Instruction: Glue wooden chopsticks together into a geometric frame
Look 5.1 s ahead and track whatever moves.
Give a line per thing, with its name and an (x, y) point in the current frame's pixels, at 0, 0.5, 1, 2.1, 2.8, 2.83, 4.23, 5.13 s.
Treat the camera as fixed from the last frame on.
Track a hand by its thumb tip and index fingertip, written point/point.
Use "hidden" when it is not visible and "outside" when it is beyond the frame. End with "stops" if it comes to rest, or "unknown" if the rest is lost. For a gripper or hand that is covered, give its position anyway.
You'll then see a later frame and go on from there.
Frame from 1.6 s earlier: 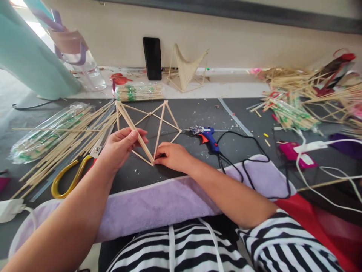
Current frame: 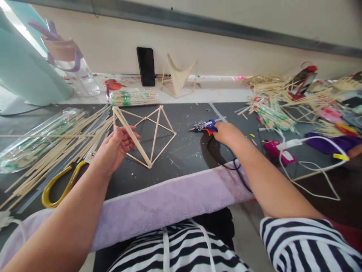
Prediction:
single wooden chopstick: hidden hidden hidden hidden hidden hidden (15, 80) (138, 137)
left hand: (118, 124)/(135, 129) (115, 124)/(136, 137) (108, 139)/(109, 140) (107, 140)/(110, 137) (138, 140)/(135, 147) (143, 145)/(139, 153) (25, 98)/(37, 102) (150, 149)/(147, 147)
right hand: (216, 133)/(215, 130) (169, 149)/(163, 149) (166, 148)/(164, 151) (174, 140)/(174, 142) (172, 140)/(173, 140) (172, 140)/(173, 140) (168, 145)/(173, 142) (154, 166)/(159, 171)

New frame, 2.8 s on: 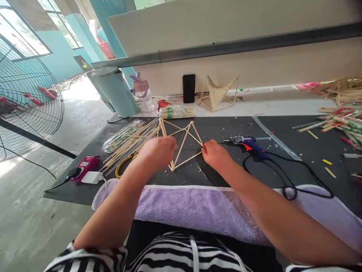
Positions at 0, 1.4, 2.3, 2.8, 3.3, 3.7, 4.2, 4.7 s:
single wooden chopstick: hidden (122, 104) (175, 140) (176, 143) (180, 146) (167, 149) (197, 146) (172, 140)
left hand: (177, 146)/(174, 152) (123, 113)/(126, 114) (182, 149)/(180, 149) (185, 159)/(180, 162) (186, 161)/(186, 160) (159, 136)/(157, 132) (175, 155)/(175, 156) (180, 159)/(177, 156)
right hand: (204, 148)/(205, 149) (200, 153)/(205, 151) (184, 167)/(187, 172) (183, 170)/(181, 174) (185, 174)/(183, 177) (186, 172)/(195, 175) (216, 135)/(216, 145) (184, 164)/(181, 161)

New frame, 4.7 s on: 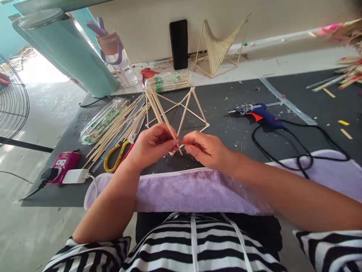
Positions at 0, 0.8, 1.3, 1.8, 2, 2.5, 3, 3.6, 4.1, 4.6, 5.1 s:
blue hot glue gun: (260, 114) (255, 113) (254, 112) (290, 56) (250, 70) (250, 96) (249, 100) (247, 101) (245, 102) stops
single wooden chopstick: (165, 119) (166, 120) (172, 132) (172, 137) (173, 138) stops
left hand: (181, 143)/(175, 139) (176, 139)/(173, 138) (175, 140)/(174, 141) (173, 140)/(177, 139) (175, 142)/(179, 141) (174, 137)/(178, 143) (176, 137)/(179, 143) stops
right hand: (185, 149)/(181, 145) (237, 89)/(227, 91) (259, 121)/(259, 117) (264, 92)/(283, 73) (244, 94)/(245, 83) (235, 114)/(238, 103) (230, 120)/(226, 113) (229, 119)/(225, 123) (227, 120)/(228, 130) stops

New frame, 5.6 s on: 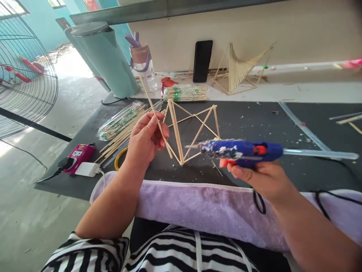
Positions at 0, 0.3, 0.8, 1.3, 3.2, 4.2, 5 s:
blue hot glue gun: (243, 152) (227, 159) (224, 157) (222, 158) (267, 124) (266, 137) (266, 137)
single wooden chopstick: (156, 116) (159, 117) (157, 116) (158, 118) (191, 147) (184, 136) (186, 119)
left hand: (157, 115)/(162, 118) (161, 116)/(166, 120) (159, 116)/(164, 119) (159, 116)/(164, 119) (191, 147)/(194, 150) (185, 140)/(188, 148) (176, 132)/(173, 127)
right hand: (228, 166)/(224, 165) (218, 174)/(211, 157) (216, 170)/(212, 165) (216, 170)/(215, 168) (257, 129)/(260, 136) (179, 136)/(183, 138) (186, 127)/(187, 130)

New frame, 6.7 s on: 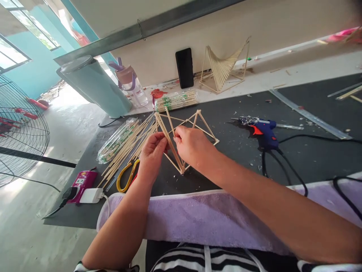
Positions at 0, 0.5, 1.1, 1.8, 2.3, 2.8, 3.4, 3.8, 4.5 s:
left hand: (167, 139)/(169, 136) (167, 139)/(169, 137) (168, 136)/(170, 138) (166, 138)/(161, 136) (170, 130)/(170, 130) (173, 127)/(172, 131) (173, 128)/(171, 131) (172, 128)/(171, 131) (164, 126)/(158, 129)
right hand: (175, 138)/(175, 140) (172, 140)/(173, 143) (171, 139)/(172, 143) (175, 137)/(172, 137) (175, 136)/(171, 136) (194, 150)/(192, 149) (186, 163)/(185, 163) (185, 163)/(185, 163) (184, 162)/(183, 165)

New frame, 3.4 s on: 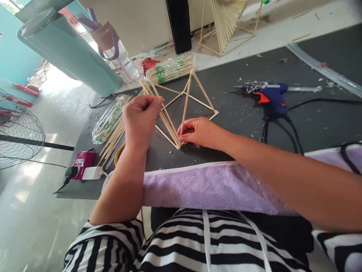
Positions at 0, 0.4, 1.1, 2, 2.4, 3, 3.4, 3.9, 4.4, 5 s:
left hand: (163, 98)/(161, 102) (162, 99)/(161, 102) (151, 96)/(146, 101) (148, 92)/(155, 98) (148, 93)/(153, 96) (153, 91)/(156, 96) (152, 93)/(156, 97) (151, 95)/(155, 95) (151, 95)/(157, 95) (155, 102)/(161, 102)

